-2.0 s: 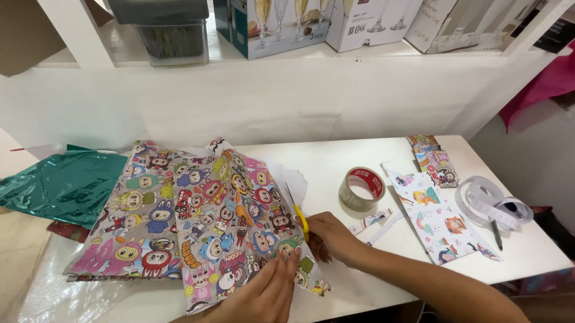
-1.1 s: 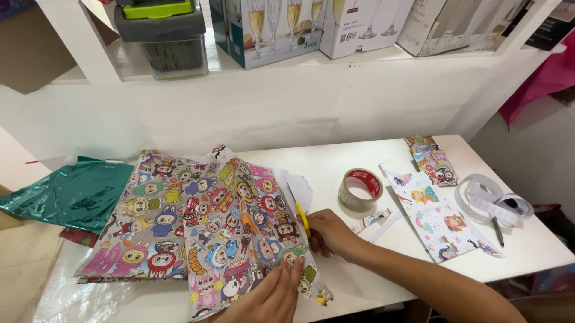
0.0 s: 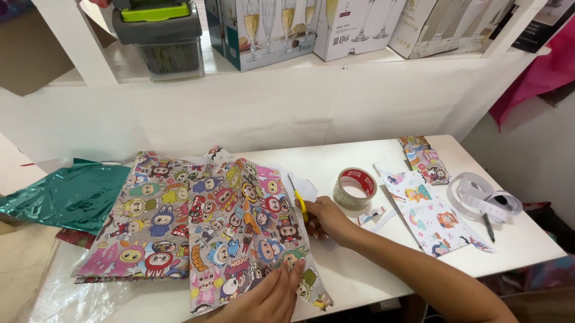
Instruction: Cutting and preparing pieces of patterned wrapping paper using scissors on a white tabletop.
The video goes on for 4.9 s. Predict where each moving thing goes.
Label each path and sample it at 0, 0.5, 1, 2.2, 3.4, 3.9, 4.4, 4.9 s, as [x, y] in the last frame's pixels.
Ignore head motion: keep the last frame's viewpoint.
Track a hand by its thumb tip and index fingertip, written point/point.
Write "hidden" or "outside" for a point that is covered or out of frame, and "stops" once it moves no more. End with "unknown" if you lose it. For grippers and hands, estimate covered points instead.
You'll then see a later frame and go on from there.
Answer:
yellow-handled scissors: [299, 199] [300, 192] [304, 191] [324, 212] [343, 222] [344, 223] [321, 165] [310, 172]
cartoon-print wrapping paper sheet: [252, 235] [255, 236] [252, 221] [245, 226] [279, 237] [280, 230] [254, 195] [230, 203]
left hand: [295, 303]/[301, 270] [295, 307]/[299, 280] [312, 292]/[296, 266] [226, 239]/[180, 210] [295, 308]/[307, 296] [297, 277]/[293, 236] [309, 288]/[301, 305] [284, 260]/[254, 234]
right hand: [296, 199]/[311, 225] [298, 196]/[311, 208] [304, 191]/[302, 220] [326, 238]/[341, 215] [327, 240]/[346, 221] [320, 238]/[347, 216] [307, 189]/[322, 159] [289, 193]/[307, 162]

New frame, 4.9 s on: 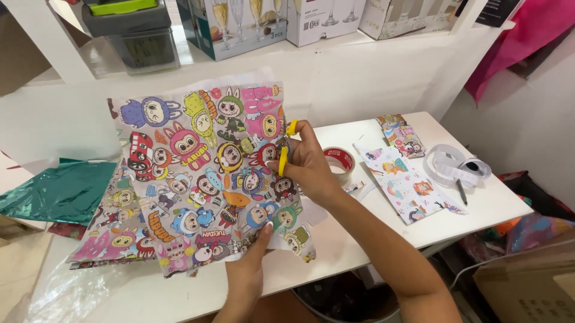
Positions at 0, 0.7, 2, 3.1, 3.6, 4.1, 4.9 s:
yellow-handled scissors: [286, 144] [290, 247] [295, 237] [279, 225] [278, 229] [278, 224] [282, 219]
cartoon-print wrapping paper sheet: [214, 178] [165, 172] [180, 166] [193, 177] [191, 177] [194, 174] [206, 173]
left hand: [268, 227]/[241, 209] [229, 213]/[198, 202] [246, 213]/[205, 200] [250, 218]/[212, 201] [249, 222]/[217, 204] [251, 222]/[216, 207] [254, 226]/[223, 205]
right hand: [268, 164]/[283, 135] [292, 263]/[297, 277] [298, 252]/[298, 270] [272, 240]/[278, 255] [269, 243]/[273, 255] [269, 240]/[267, 246] [273, 229]/[269, 242]

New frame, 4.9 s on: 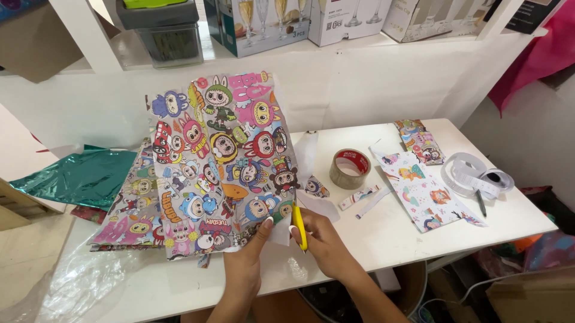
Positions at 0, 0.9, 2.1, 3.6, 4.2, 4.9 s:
yellow-handled scissors: [297, 216] [302, 214] [303, 205] [306, 201] [311, 198] [306, 195]
cartoon-print wrapping paper sheet: [225, 166] [232, 163] [231, 160] [233, 163] [241, 166] [239, 172]
left hand: [269, 222]/[239, 198] [271, 223]/[245, 200] [270, 224]/[246, 200] [267, 227]/[248, 203] [271, 229]/[252, 208] [269, 232]/[252, 208]
right hand: [288, 226]/[283, 238] [293, 227]/[289, 235] [293, 218]/[293, 224] [299, 214]/[299, 231] [307, 209]/[303, 230] [302, 210]/[301, 230]

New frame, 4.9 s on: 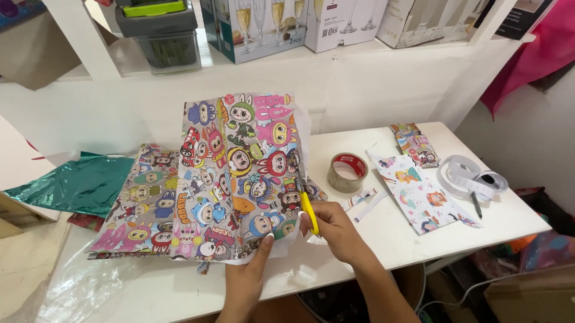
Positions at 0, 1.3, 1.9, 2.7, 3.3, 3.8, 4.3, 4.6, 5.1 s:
yellow-handled scissors: [305, 199] [307, 179] [307, 178] [306, 168] [307, 164] [306, 161] [316, 153] [319, 155] [313, 190]
cartoon-print wrapping paper sheet: [238, 178] [245, 172] [243, 182] [242, 184] [241, 182] [242, 182] [247, 183] [241, 183] [260, 191]
left hand: [269, 237]/[252, 213] [275, 233]/[253, 212] [275, 241]/[246, 216] [277, 246]/[253, 220] [273, 244]/[253, 220] [274, 246]/[257, 222] [276, 248]/[259, 224] [272, 245]/[249, 221] [278, 252]/[274, 230]
right hand: [301, 214]/[301, 234] [298, 190]/[288, 193] [299, 187]/[295, 202] [297, 179]/[295, 193] [299, 172]/[314, 195] [298, 173]/[294, 183] [307, 164]/[309, 184] [308, 165]/[304, 185] [310, 209]/[322, 185]

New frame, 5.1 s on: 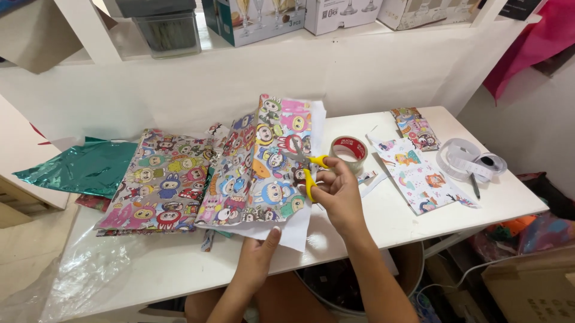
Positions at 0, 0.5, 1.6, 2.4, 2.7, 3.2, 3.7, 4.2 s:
yellow-handled scissors: [312, 170] [335, 161] [259, 234] [276, 210] [283, 202] [256, 238] [264, 230] [270, 241]
cartoon-print wrapping paper sheet: [261, 170] [288, 169] [244, 170] [237, 176] [242, 180] [247, 171] [253, 176] [224, 158]
left hand: [278, 227]/[274, 209] [289, 231]/[268, 200] [184, 216]/[204, 196] [183, 220]/[191, 200] [192, 213]/[194, 199] [214, 208]/[222, 225] [256, 208]/[264, 209] [248, 212]/[251, 209]
right hand: [309, 187]/[320, 164] [331, 180]/[342, 160] [274, 245]/[263, 217] [274, 229]/[284, 219] [283, 219]/[285, 211] [262, 252]/[254, 198] [275, 221]/[279, 219] [276, 223]/[281, 225]

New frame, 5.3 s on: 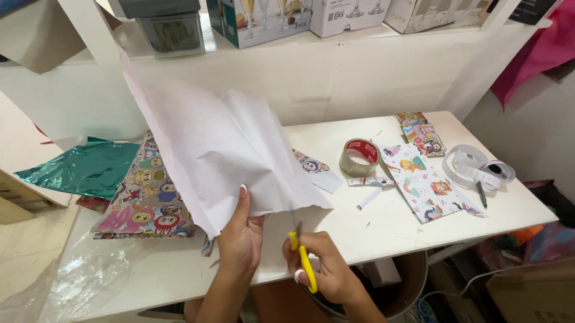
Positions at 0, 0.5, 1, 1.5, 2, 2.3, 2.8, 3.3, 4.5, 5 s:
yellow-handled scissors: [301, 251] [287, 227] [285, 222] [280, 223] [284, 220] [285, 220] [285, 217] [286, 216] [299, 214] [288, 230]
cartoon-print wrapping paper sheet: [225, 154] [239, 143] [246, 154] [242, 156] [251, 158] [250, 166] [267, 173] [269, 169] [277, 163] [256, 156]
left hand: [244, 190]/[230, 173] [248, 182]/[234, 174] [246, 184]/[236, 170] [243, 186]/[237, 181] [248, 191]/[238, 181] [247, 196]/[237, 186] [247, 195]/[246, 196] [247, 200]/[254, 211] [249, 225]/[236, 206] [235, 215]/[221, 183]
right hand: [294, 274]/[294, 271] [284, 242]/[286, 252] [282, 235]/[283, 250] [276, 240]/[287, 256] [281, 233]/[285, 258] [281, 231]/[285, 254] [280, 229]/[284, 252] [284, 226]/[284, 253] [300, 224]/[290, 256] [288, 240]/[283, 271]

